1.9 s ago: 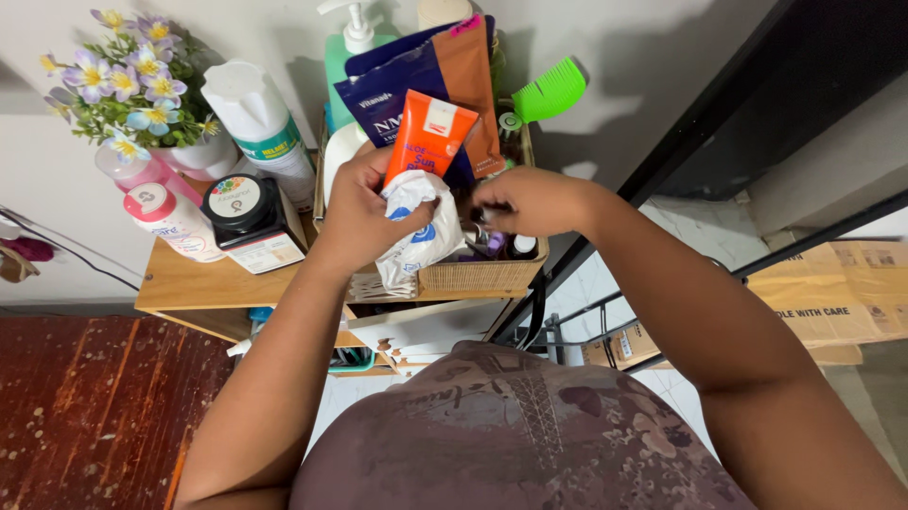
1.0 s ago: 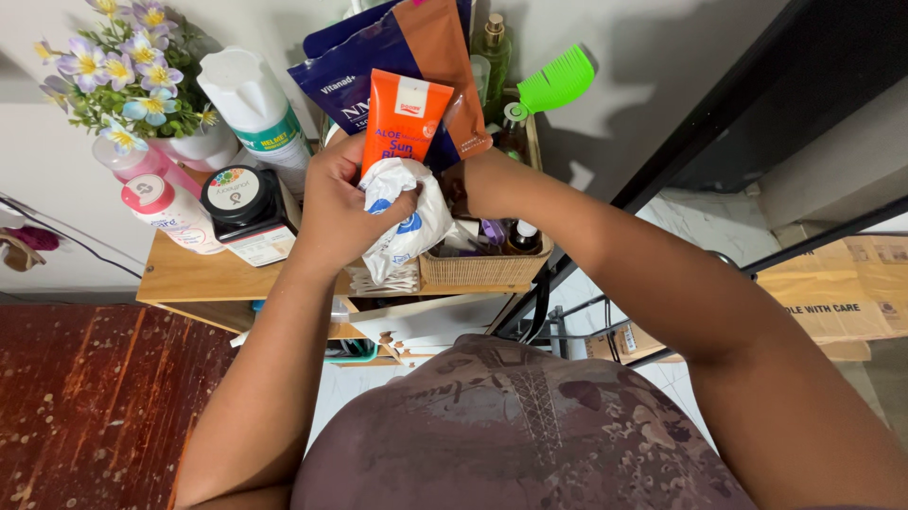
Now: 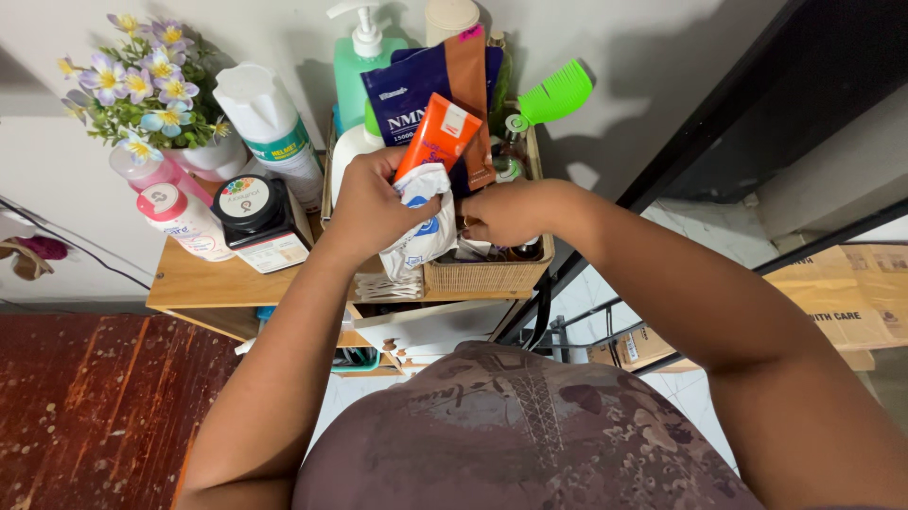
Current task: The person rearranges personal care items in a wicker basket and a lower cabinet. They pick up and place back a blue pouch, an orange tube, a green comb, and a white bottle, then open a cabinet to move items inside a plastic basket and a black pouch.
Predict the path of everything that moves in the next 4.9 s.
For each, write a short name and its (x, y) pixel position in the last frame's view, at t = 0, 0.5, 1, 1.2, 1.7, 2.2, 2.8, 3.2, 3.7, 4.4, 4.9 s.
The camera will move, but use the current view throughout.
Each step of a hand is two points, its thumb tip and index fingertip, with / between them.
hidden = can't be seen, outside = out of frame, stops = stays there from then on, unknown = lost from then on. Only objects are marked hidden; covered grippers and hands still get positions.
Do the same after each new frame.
blue and copper NMN pouch: (423, 102) (466, 109) (477, 101) (472, 104) (467, 133) (460, 144) (458, 162) (452, 159) (454, 161) (463, 155) (472, 149)
dark blue pouch: (491, 71) (481, 64) (487, 76) (489, 81) (495, 94) (479, 108) (474, 114) stops
orange sunblock tube: (438, 142) (476, 143) (488, 142) (487, 151) (493, 188) (484, 197) (470, 209) (462, 203) (463, 206) (463, 104) (432, 129)
crumpled white plastic packet: (423, 220) (458, 215) (470, 211) (469, 218) (480, 237) (446, 256) (432, 273) (426, 272) (426, 275) (497, 176) (440, 245)
left hand: (439, 200)/(437, 169) (472, 196)/(467, 175) (481, 198)/(466, 169) (473, 208)/(455, 180) (468, 228)/(455, 215) (461, 246)/(440, 222) (446, 261)/(433, 235) (438, 259)/(430, 227) (438, 256)/(434, 224) (497, 162)/(472, 122) (458, 161)/(441, 128)
right hand: (469, 238)/(472, 225) (483, 251)/(483, 243) (488, 249)/(487, 231) (482, 247)/(493, 238) (497, 259)/(499, 239) (484, 243)/(498, 231) (492, 176)/(492, 133) (475, 155)/(477, 145) (477, 143)/(484, 125) (484, 183)/(479, 110) (462, 258)/(451, 251)

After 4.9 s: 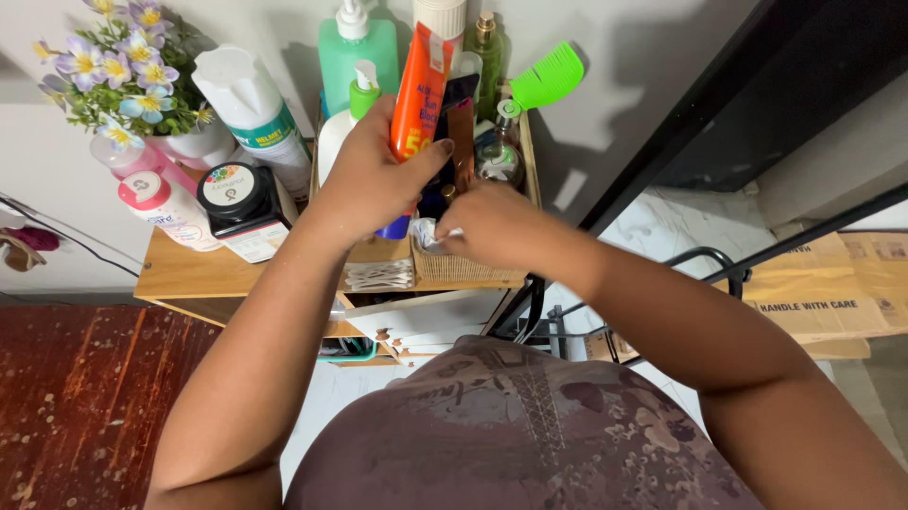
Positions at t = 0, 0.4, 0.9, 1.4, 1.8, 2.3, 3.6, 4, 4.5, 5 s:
orange sunblock tube: (418, 113) (424, 112) (459, 110) (478, 99) (472, 106) (477, 140) (500, 161) stops
crumpled white plastic packet: (427, 232) (439, 236) (455, 241) (455, 241) (455, 241) (455, 241) hidden hidden (473, 243) (462, 237)
small amber bottle with white cap: (521, 227) (522, 229) (522, 231) (533, 197) hidden hidden (528, 218) (540, 197) (527, 202) (496, 229)
green patterned hair tie: (501, 209) (501, 209) (501, 209) (501, 209) (504, 209) (518, 169) (522, 244) stops
left hand: (445, 146)/(427, 111) (441, 143)/(437, 115) (478, 136)/(479, 119) (496, 123)/(492, 100) (491, 132)/(483, 109) (490, 172)/(488, 147) (490, 253)/(477, 240) (483, 239)/(484, 227) (473, 202)/(473, 200) (462, 194)/(465, 189)
right hand: (452, 247)/(441, 239) (446, 248)/(435, 247) (523, 245)/(506, 224) (556, 188)/(538, 173) (510, 226)/(514, 205) (525, 199)/(535, 170) (524, 228)/(516, 215) (547, 179)/(532, 150) (524, 202)/(523, 173) (494, 235)/(484, 210)

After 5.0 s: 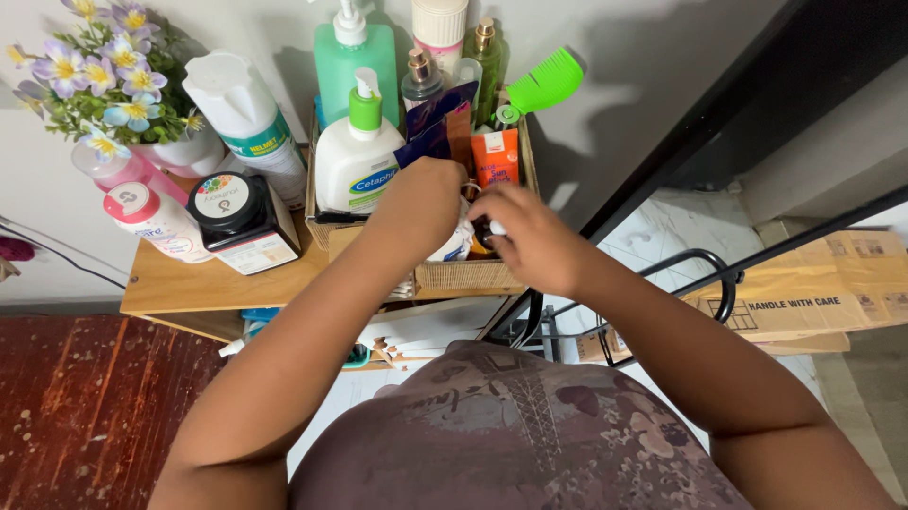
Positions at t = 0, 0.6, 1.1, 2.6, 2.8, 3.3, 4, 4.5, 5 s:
orange sunblock tube: (497, 159) (494, 157) (525, 193) (510, 215) stops
white Cetaphil pump bottle: (357, 160) (357, 160) (357, 160) (363, 167) (357, 170) (337, 169) (357, 169) (362, 172) (356, 160)
thin black cosmetic pencil: (343, 217) (343, 217) (343, 217) (343, 217) (343, 217) (361, 221) (278, 189) (278, 156) (351, 198)
left hand: (454, 198)/(457, 193) (483, 241)/(466, 235) (490, 246)/(487, 205) (381, 182)/(360, 121) (373, 189)/(362, 126) (325, 206)/(334, 205) (273, 188)/(273, 175) (296, 171)/(295, 156) (345, 189)/(339, 180)
right hand: (486, 239)/(476, 213) (495, 174)/(522, 110) (524, 214)/(537, 178) (472, 218)/(461, 197) (462, 225)/(447, 198) (386, 160)/(369, 98) (358, 156)/(355, 119) (355, 173)/(326, 90) (374, 162)/(335, 61)

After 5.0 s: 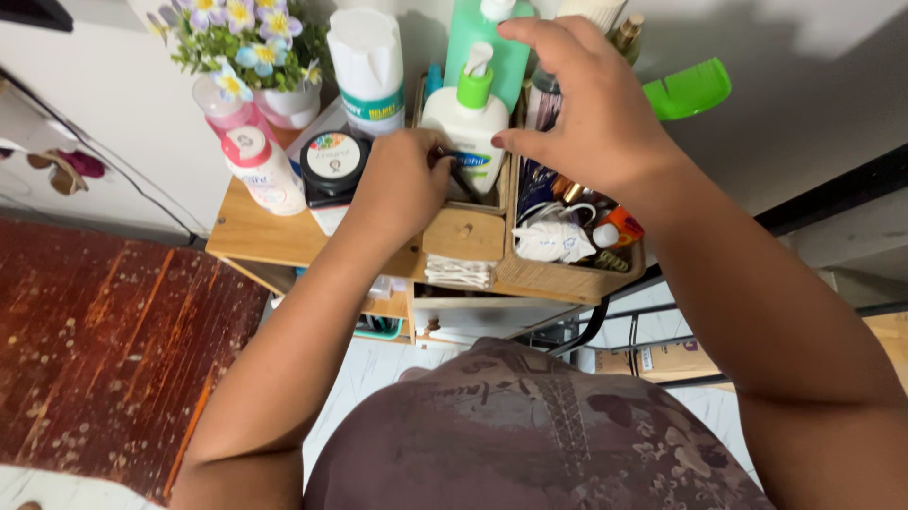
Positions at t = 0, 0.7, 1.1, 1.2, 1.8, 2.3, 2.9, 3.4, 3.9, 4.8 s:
thin black cosmetic pencil: (458, 176) (402, 200) (402, 200) (402, 200) (402, 200) (402, 200) (402, 200) hidden hidden hidden
white powder bottle with blue label: hidden hidden hidden hidden hidden hidden (392, 301) (419, 310) (414, 311) (402, 382)
black cylindrical pouch: hidden hidden hidden hidden hidden hidden (300, 244) (300, 244) (300, 244) (328, 246)
white plastic basket of toiletries: (326, 299) (326, 299) (326, 299) (326, 299) (336, 280) (321, 275) (321, 275) (348, 287) (341, 307) (304, 264)
left hand: (449, 165)/(444, 156) (308, 307)/(308, 297) (300, 354)/(293, 357) (330, 352)/(321, 355) (357, 306)/(355, 306) (362, 226)/(333, 207) (352, 325)/(354, 325) (375, 323)/(368, 313) (362, 360)/(359, 353) (381, 280)/(370, 252)
right hand: (500, 144)/(503, 36) (440, 259)/(405, 240) (400, 293)/(399, 272) (388, 294)/(394, 282) (377, 339)/(376, 325) (390, 358)/(383, 337) (376, 321)/(382, 289) (399, 328)/(410, 306) (396, 324)/(405, 307) (393, 387)/(395, 366)

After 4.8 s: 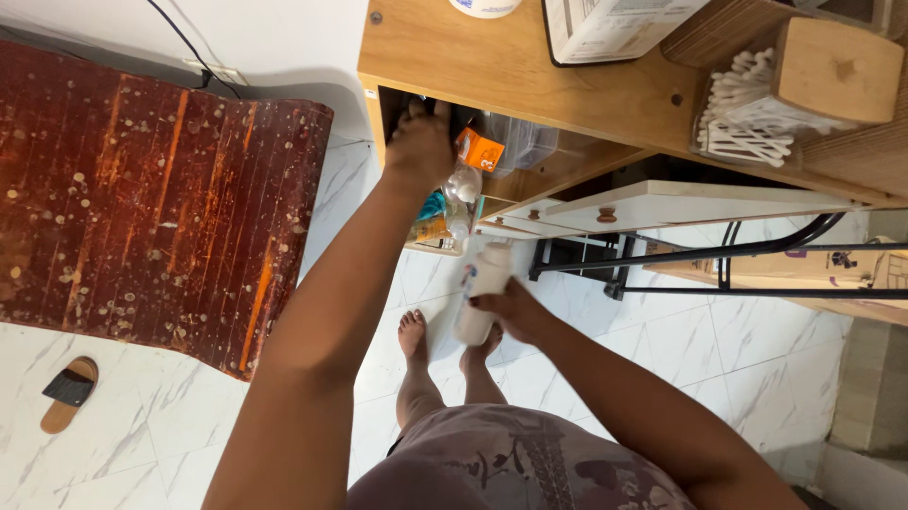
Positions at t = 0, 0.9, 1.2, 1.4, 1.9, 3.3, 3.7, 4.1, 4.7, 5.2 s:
white powder bottle with blue label: (484, 293) (460, 277) (492, 338) (529, 298) (544, 305) (530, 318) (522, 305) (521, 309) (525, 304) (527, 300)
black cylindrical pouch: (423, 111) (329, 295) (480, 309) (523, 271) (541, 272) (525, 279) (520, 263) (533, 242) (544, 228) (546, 223)
small orange box: (480, 150) (480, 150) (480, 150) (480, 150) hidden (524, 159) stops
left hand: (450, 147)/(433, 98) (347, 322)/(301, 257) (457, 290)/(439, 247) (498, 206)/(474, 201) (502, 118)/(499, 100) (517, 193)/(518, 151) (463, 99)/(457, 94) (451, 34)/(446, 32) (441, 37)/(436, 33) (447, 25)/(441, 19)
right hand: (475, 302)/(470, 269) (449, 296)/(446, 258) (513, 370)/(462, 296) (556, 317)/(501, 281) (571, 311)/(517, 301) (548, 323)/(507, 306) (538, 312)/(499, 289) (542, 320)/(494, 289) (543, 314)/(497, 284) (544, 309)/(501, 278)

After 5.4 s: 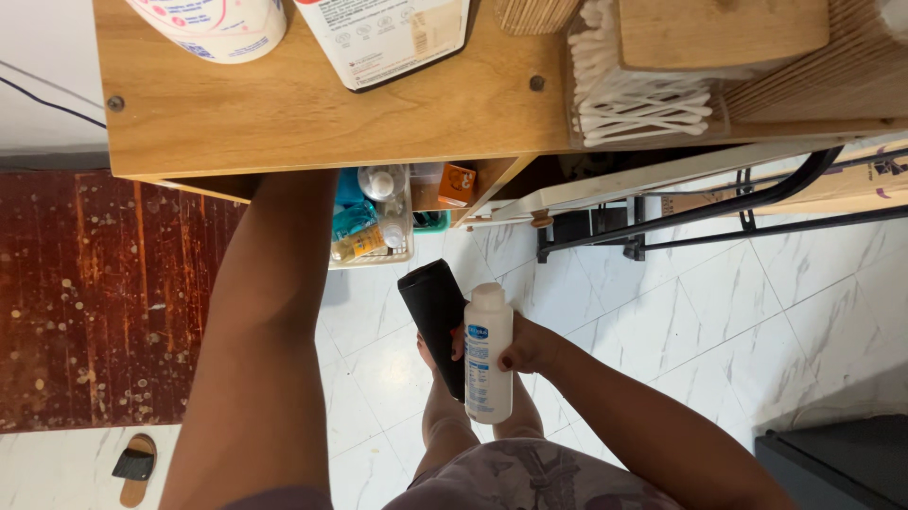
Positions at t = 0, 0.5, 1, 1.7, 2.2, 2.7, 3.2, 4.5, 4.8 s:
white powder bottle with blue label: (488, 354) (490, 355) (490, 355) (489, 353) (488, 356) (490, 353) (492, 346) (499, 326) (490, 314)
black cylindrical pouch: (436, 322) (436, 323) (436, 323) (436, 324) (435, 325) (436, 322) (437, 319) (448, 299) (437, 294)
left hand: (346, 48)/(339, 41) (348, 83)/(341, 72) (359, 100)/(351, 88) (360, 102)/(350, 88) (368, 103)/(357, 88) (368, 102)/(356, 85) (367, 109)/(354, 90) (389, 85)/(372, 58) (371, 119)/(354, 92)
right hand: (504, 367)/(461, 329) (506, 368)/(461, 329) (507, 367)/(461, 332) (504, 368)/(460, 330) (504, 368)/(459, 333) (506, 367)/(461, 333) (509, 356)/(465, 331) (522, 333)/(473, 309) (516, 312)/(462, 303)

